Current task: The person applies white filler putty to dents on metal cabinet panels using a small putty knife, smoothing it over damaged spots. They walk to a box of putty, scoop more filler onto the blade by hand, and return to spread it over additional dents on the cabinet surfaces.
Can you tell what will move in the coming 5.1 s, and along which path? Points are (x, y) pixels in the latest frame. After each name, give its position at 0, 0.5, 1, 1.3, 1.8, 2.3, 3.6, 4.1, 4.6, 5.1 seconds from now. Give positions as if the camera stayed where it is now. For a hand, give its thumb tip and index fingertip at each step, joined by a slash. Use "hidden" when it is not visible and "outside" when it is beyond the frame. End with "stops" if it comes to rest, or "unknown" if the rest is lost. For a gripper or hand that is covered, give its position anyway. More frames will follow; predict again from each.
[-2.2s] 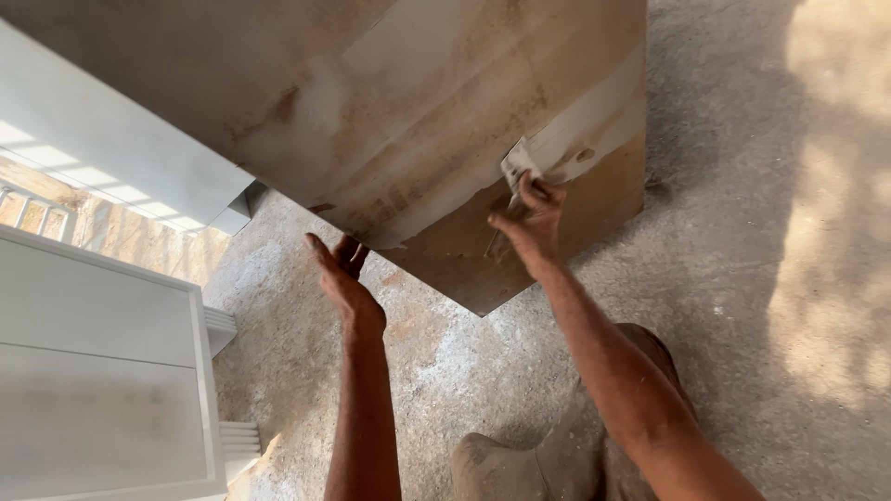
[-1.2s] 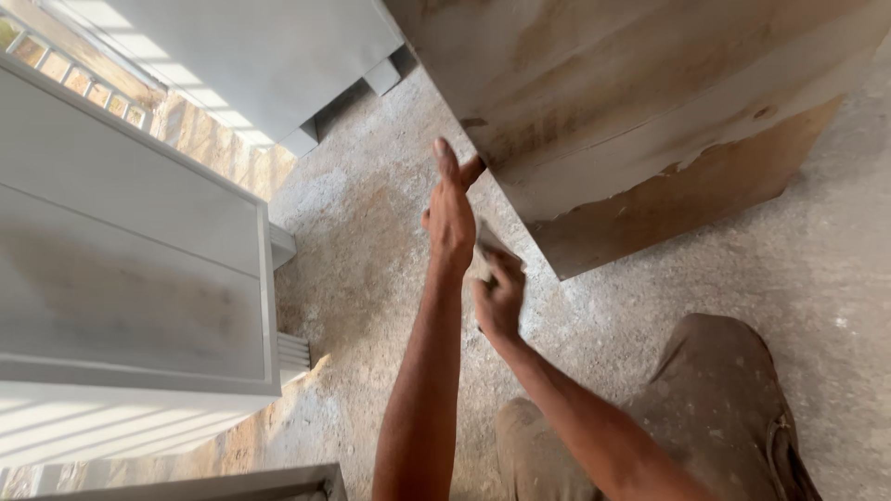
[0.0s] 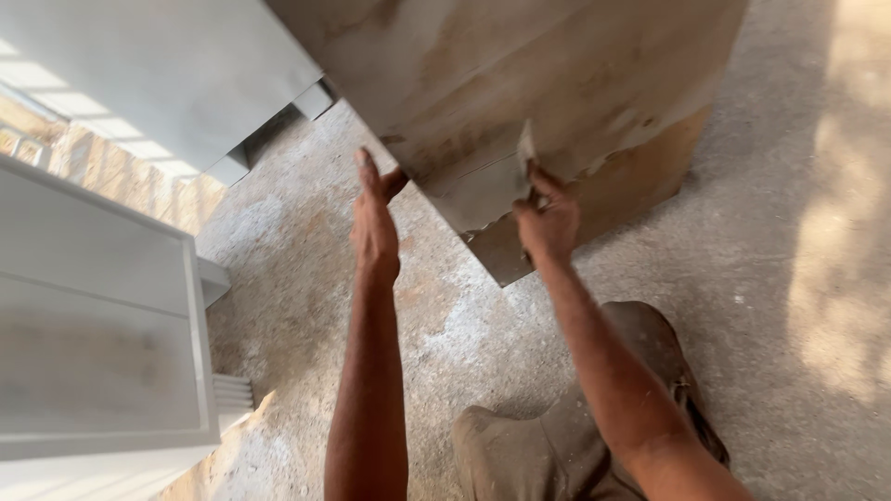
wide putty knife with handle: (526, 164) (489, 265) (637, 174) (633, 162) (651, 192) (685, 139) (491, 227) (499, 273) (555, 186) (652, 141)
left hand: (354, 162)/(400, 166) (343, 198)/(385, 176) (417, 252)/(430, 227) (409, 270)/(421, 250) (413, 270)/(421, 247) (409, 260)/(428, 238) (357, 257)/(419, 232) (370, 245)/(416, 216) (373, 247)/(390, 225) (377, 256)/(406, 228)
right hand: (516, 195)/(522, 156) (481, 284)/(475, 254) (635, 208)/(622, 181) (613, 190)/(608, 164) (634, 215)/(648, 181) (667, 171)/(688, 127) (460, 256)/(496, 220) (488, 294)/(495, 263) (540, 217)/(513, 208) (640, 174)/(617, 163)

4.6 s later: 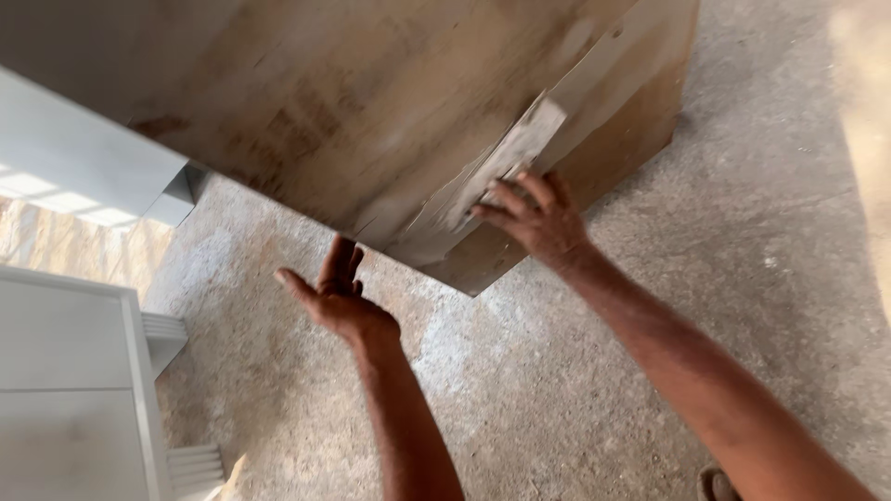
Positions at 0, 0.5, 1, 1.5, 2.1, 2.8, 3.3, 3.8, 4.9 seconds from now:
wide putty knife with handle: (511, 157) (625, 76) (701, 37) (542, 104) (392, 247) (588, 176) (584, 83) (660, 40) (669, 48)
left hand: (280, 281)/(308, 245) (284, 293)/(330, 246) (263, 290)/(311, 240) (264, 272)/(295, 232) (197, 311)/(249, 240) (326, 280)/(335, 232) (357, 300)/(358, 255) (356, 297)/(365, 250) (360, 301)/(368, 256)
right hand: (502, 200)/(462, 195) (618, 123)/(585, 113) (673, 60)/outside (526, 164)/(554, 92) (382, 299)/(386, 237) (587, 218)/(579, 179) (562, 134)/(565, 79) (640, 88)/outside (667, 84)/(678, 18)

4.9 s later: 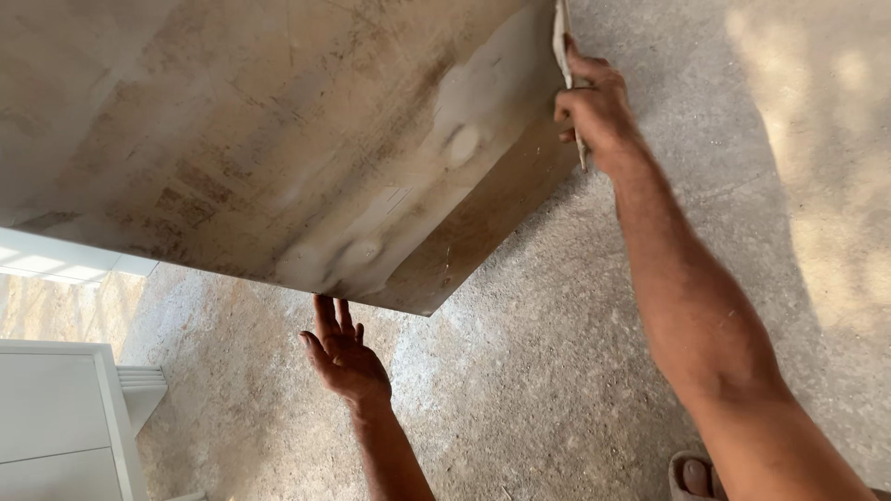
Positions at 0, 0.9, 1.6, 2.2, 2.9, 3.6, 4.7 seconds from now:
wide putty knife with handle: (565, 70) (532, 155) (427, 259) (378, 312) (600, 113) (452, 236) (593, 227)
left hand: (304, 339)/(315, 292) (305, 344)/(330, 303) (283, 343)/(336, 300) (236, 412)/(276, 352) (314, 332)/(331, 285) (288, 338)/(336, 289) (356, 340)/(363, 304)
right hand: (568, 103)/(569, 42) (504, 194)/(522, 151) (390, 297)/(429, 248) (337, 344)/(373, 302) (586, 125)/(605, 70) (453, 267)/(452, 231) (573, 249)/(588, 214)

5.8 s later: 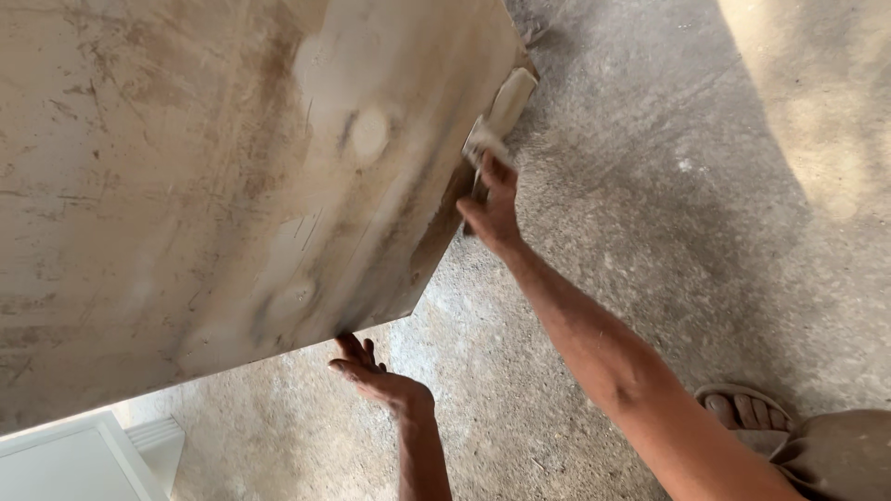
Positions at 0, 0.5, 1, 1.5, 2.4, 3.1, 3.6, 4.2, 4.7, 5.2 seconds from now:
wide putty knife with handle: (483, 150) (517, 89) (520, 86) (491, 159) (449, 223) (540, 127) (493, 136) (428, 265) (423, 266) (443, 273)
left hand: (334, 369)/(329, 330) (477, 303)/(464, 287) (453, 295)/(417, 276) (454, 300)/(424, 275) (421, 328)/(416, 308) (447, 319)/(441, 301) (426, 314)/(409, 287) (401, 341)/(407, 312) (344, 374)/(368, 343) (343, 377)/(370, 343)
right hand: (457, 200)/(481, 141) (515, 118)/(505, 77) (518, 131)/(515, 74) (473, 204)/(473, 150) (448, 257)/(452, 207) (525, 169)/(537, 109) (479, 169)/(478, 110) (429, 303)/(409, 254) (406, 301)/(425, 248) (439, 295)/(433, 252)

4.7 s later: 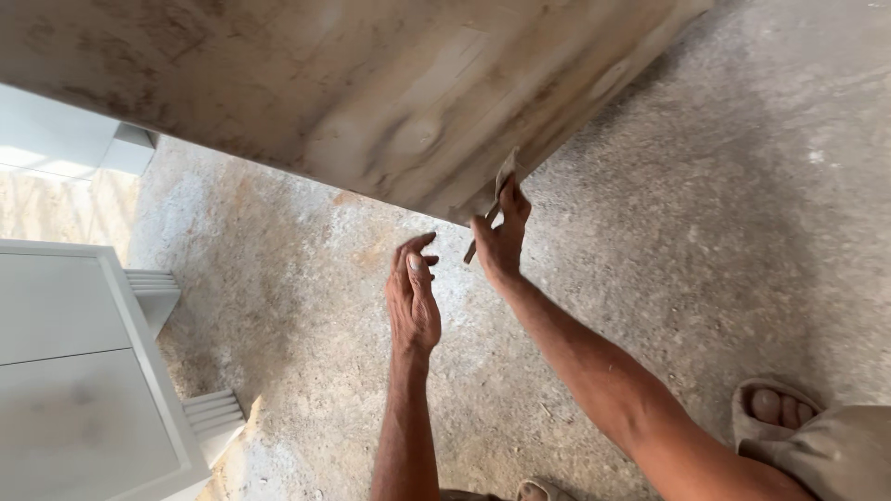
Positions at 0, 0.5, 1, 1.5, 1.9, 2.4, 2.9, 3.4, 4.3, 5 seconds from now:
wide putty knife with handle: (501, 184) (522, 195) (456, 225) (557, 151) (469, 218) (605, 205) (754, 51) outside hidden hidden
left hand: (414, 252)/(434, 237) (410, 257)/(433, 239) (391, 281)/(418, 260) (409, 258)/(427, 231) (404, 269)/(407, 232) (413, 235)/(416, 227) (375, 241)/(374, 205) outside unknown
right hand: (472, 213)/(508, 166) (509, 218)/(520, 170) (431, 248)/(456, 205) (538, 187)/(555, 127) (459, 249)/(461, 204) (583, 229)/(592, 195) (755, 33)/(733, 23) outside unknown

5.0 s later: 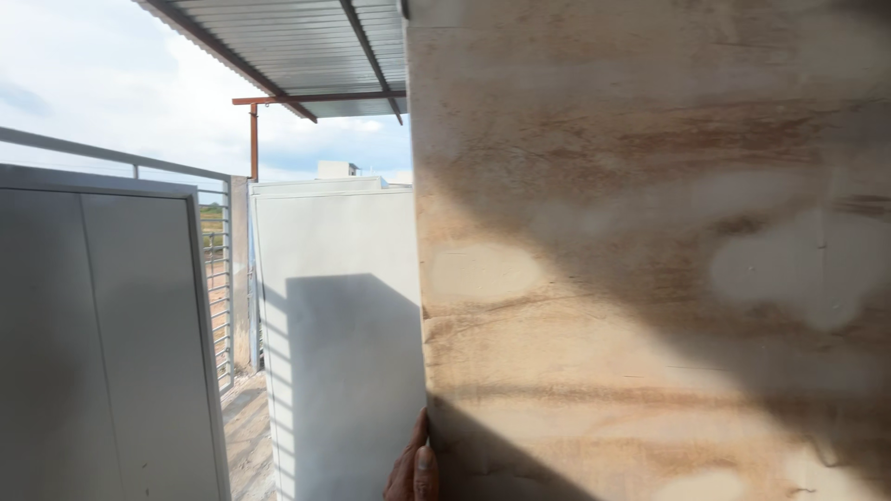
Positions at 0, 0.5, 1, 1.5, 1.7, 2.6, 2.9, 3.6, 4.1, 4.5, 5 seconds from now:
wide putty knife with handle: hidden hidden (456, 152) outside outside hidden hidden hidden hidden hidden hidden
left hand: (418, 437)/(418, 404) (441, 476)/(445, 442) outside outside outside unknown

